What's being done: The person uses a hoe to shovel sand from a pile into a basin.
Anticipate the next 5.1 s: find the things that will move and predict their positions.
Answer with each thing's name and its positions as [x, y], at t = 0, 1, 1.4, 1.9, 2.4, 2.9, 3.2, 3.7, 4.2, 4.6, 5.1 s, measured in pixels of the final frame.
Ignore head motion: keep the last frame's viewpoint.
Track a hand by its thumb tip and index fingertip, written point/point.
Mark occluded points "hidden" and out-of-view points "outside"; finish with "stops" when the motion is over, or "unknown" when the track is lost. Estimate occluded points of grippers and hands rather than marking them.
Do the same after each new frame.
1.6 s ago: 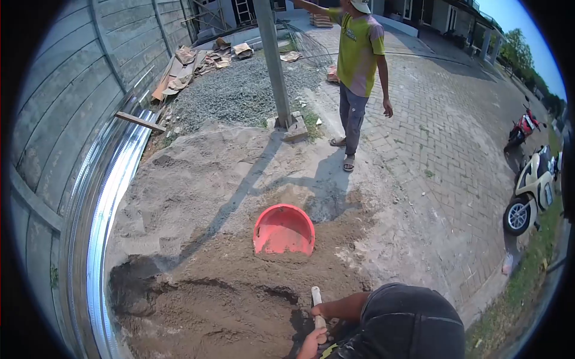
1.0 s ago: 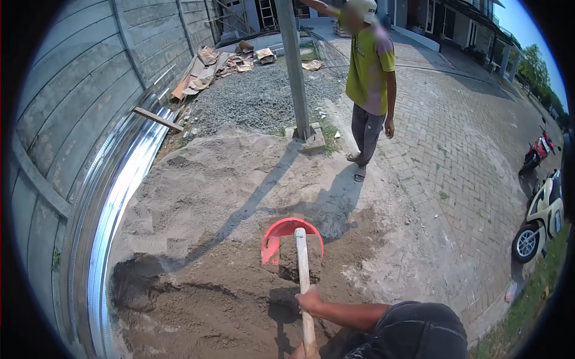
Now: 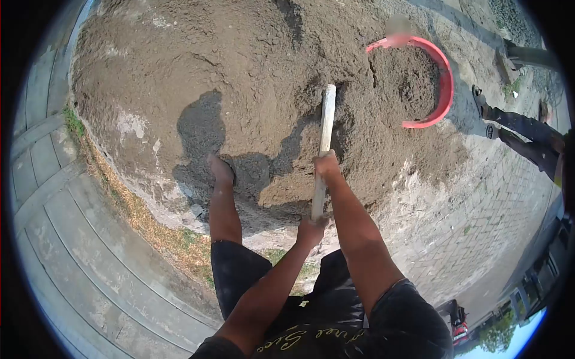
wooden-handled hoe: [326, 135] [442, 154] [554, 208] [386, 191] [411, 206] [485, 166] [544, 182] [384, 182] [424, 199] [473, 167] [499, 150]
left hand: [327, 214]/[323, 216] [350, 302]/[351, 271] [459, 256]/[461, 238] [341, 243]/[331, 233] [413, 258]/[404, 262] [363, 265]/[365, 228] [449, 207]/[450, 184] [347, 233]/[333, 222] [432, 278]/[421, 274] [339, 257]/[340, 231] [376, 271]/[367, 263]
right hand: [316, 149]/[328, 145] [399, 199]/[410, 188] [539, 206]/[540, 208] [365, 192]/[363, 194] [387, 194]/[387, 197] [449, 185]/[454, 180] [522, 176]/[526, 177] [363, 184]/[362, 185] [400, 192]/[399, 192] [422, 196]/[433, 190] [446, 218]/[452, 199]

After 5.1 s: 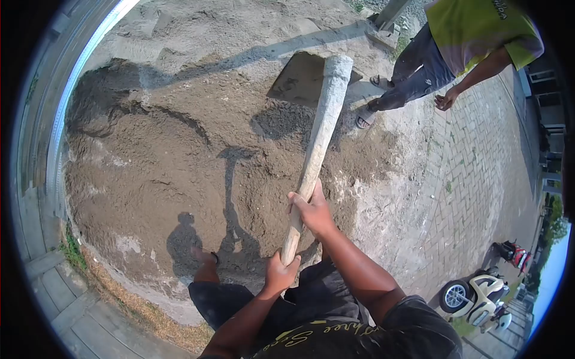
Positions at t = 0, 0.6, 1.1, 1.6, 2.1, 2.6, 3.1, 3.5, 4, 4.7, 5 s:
wooden-handled hoe: [322, 130] [256, 240] [265, 243] [253, 237] [255, 237] [260, 240] [253, 232] [248, 230] stops
left hand: [298, 257]/[290, 255] [270, 250]/[268, 254] [287, 263]/[282, 259] [274, 242]/[271, 243] [274, 247]/[265, 244] [271, 245]/[266, 246] [261, 237]/[259, 240] [250, 235]/[248, 239] [242, 236]/[240, 237] [254, 245]/[252, 248] [259, 245]/[256, 247]
right hand: [292, 198]/[302, 185] [366, 315]/[366, 303] [373, 311]/[368, 301] [377, 307]/[371, 299] [376, 308]/[368, 302] [390, 317]/[372, 325] [382, 309]/[372, 304] [381, 303]/[375, 297] [384, 299]/[382, 294] [378, 290]/[377, 286] [377, 291]/[377, 290]

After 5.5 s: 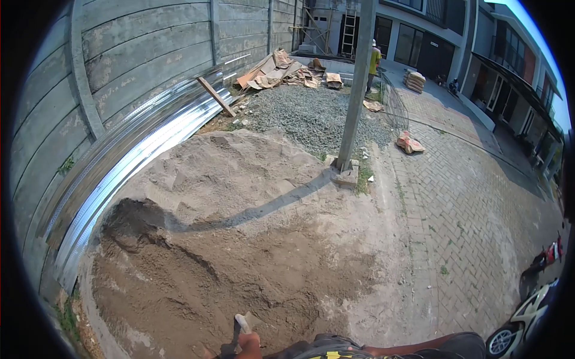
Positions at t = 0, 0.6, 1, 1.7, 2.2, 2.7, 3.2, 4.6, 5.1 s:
wooden-handled hoe: [244, 326] [246, 326] [245, 325] [249, 325] [252, 328] [246, 325] [250, 339] [144, 320] [138, 293]
left hand: [252, 336]/[249, 338] [255, 338]/[252, 340] [253, 339]/[251, 341] [252, 337]/[251, 339] [252, 336]/[253, 339] [252, 336]/[249, 337] outside [170, 330]/[173, 330] [187, 323]/[183, 321]
right hand: [344, 347]/[354, 350] [339, 336]/[352, 337] [335, 334]/[350, 334] [338, 352]/[355, 351] [340, 352]/[357, 352] [341, 351]/[354, 355] [268, 347]/[277, 346] [158, 327]/[157, 321] [160, 322]/[155, 315]

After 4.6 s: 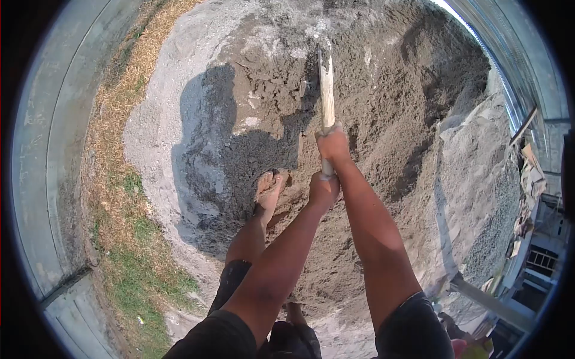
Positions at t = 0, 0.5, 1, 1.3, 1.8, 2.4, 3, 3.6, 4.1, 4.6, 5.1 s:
wooden-handled hoe: [328, 103] [439, 143] outside [364, 63] [384, 208] [369, 227] [429, 303] [484, 299] [389, 255] [444, 319] [483, 318]
left hand: [336, 176]/[337, 183] [391, 261]/[390, 246] [393, 42]/[389, 47] [360, 128]/[356, 131] [348, 301]/[346, 298] [350, 288]/[345, 289] [433, 358]/[427, 355] [420, 314]/[420, 306] [369, 306]/[363, 309] outside [418, 330]/[420, 322]
right hand: [321, 134]/[333, 130] [399, 225]/[416, 214] [374, 23]/[377, 24] [350, 91]/[352, 99] [350, 272]/[358, 263] [359, 236]/[368, 232] [411, 301]/[410, 302] [465, 295]/[469, 295] [370, 257]/[370, 258] [424, 323]/[423, 322] [469, 312]/[471, 313]

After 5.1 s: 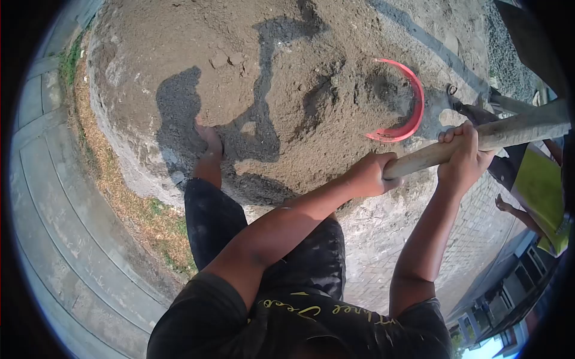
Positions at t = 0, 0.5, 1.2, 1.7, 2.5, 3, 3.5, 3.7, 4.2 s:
wooden-handled hoe: [508, 132] [278, 160] [407, 171] [484, 130] [281, 146] [283, 151] [272, 150] [271, 146] [275, 135]
left hand: [391, 183]/[389, 168] [294, 224]/[293, 227] [318, 285]/[323, 259] [374, 223]/[366, 216] [292, 156]/[292, 156] [291, 179]/[287, 177] [287, 190]/[284, 186] [285, 190]/[282, 186] [288, 187]/[288, 188]
right hand: [462, 123]/[472, 125] [274, 180]/[279, 180] [368, 192]/[379, 190] [426, 175]/[443, 168] [368, 276]/[364, 275] [372, 277]/[368, 273] [368, 279]/[368, 274] [366, 278]/[367, 272] [348, 287]/[351, 276]

